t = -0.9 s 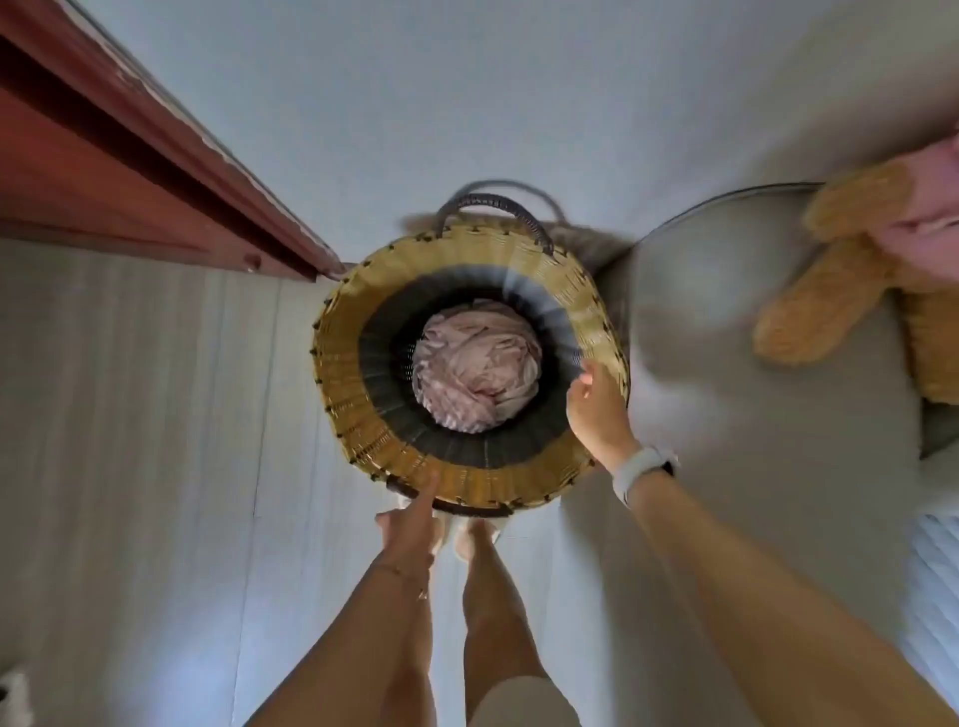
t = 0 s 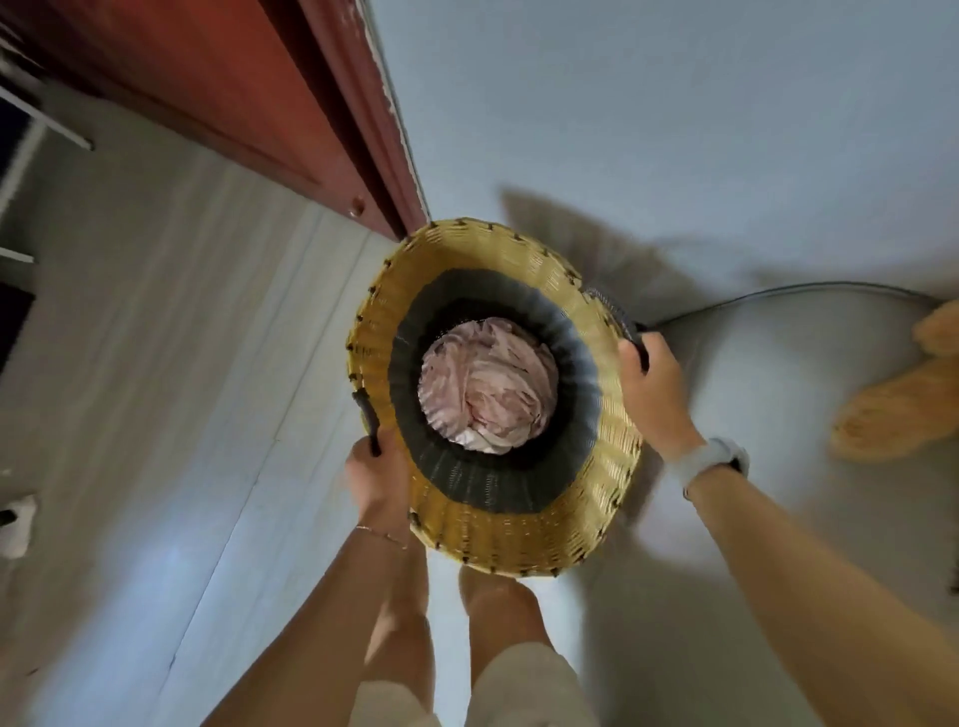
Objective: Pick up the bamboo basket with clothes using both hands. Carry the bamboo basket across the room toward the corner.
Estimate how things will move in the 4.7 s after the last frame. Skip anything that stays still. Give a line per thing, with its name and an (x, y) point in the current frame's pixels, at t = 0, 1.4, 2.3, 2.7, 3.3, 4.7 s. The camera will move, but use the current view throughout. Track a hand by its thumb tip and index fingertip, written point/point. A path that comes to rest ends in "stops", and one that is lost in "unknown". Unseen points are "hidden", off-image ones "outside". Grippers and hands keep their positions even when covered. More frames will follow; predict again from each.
woven bamboo basket with pink clothes: (491, 396) outside outside outside outside outside
left hand: (383, 429)/(402, 447) outside outside outside outside outside
right hand: (621, 338)/(625, 354) outside outside outside outside outside

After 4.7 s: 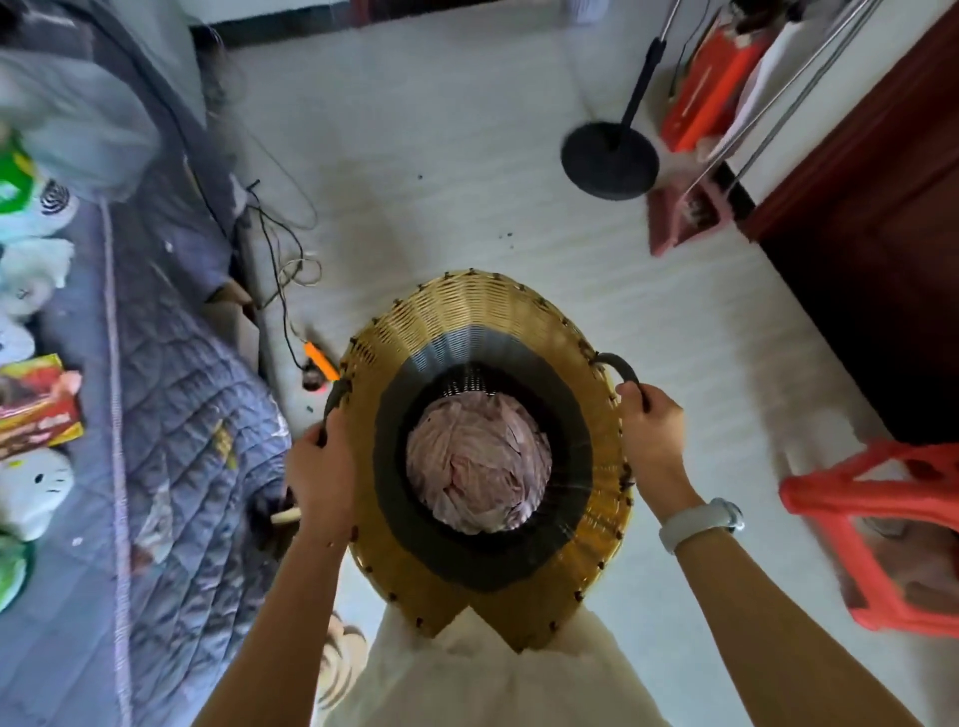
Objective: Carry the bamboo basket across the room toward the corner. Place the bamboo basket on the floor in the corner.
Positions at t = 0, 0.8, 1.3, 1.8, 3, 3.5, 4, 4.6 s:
woven bamboo basket with pink clothes: (481, 457) (383, 174) (377, 24) outside outside outside outside outside
left hand: (337, 408)/(354, 440) (277, 161)/(290, 185) (278, 9)/(295, 41) outside outside outside outside outside
right hand: (628, 378)/(613, 402) (489, 117)/(487, 145) outside outside outside outside outside outside

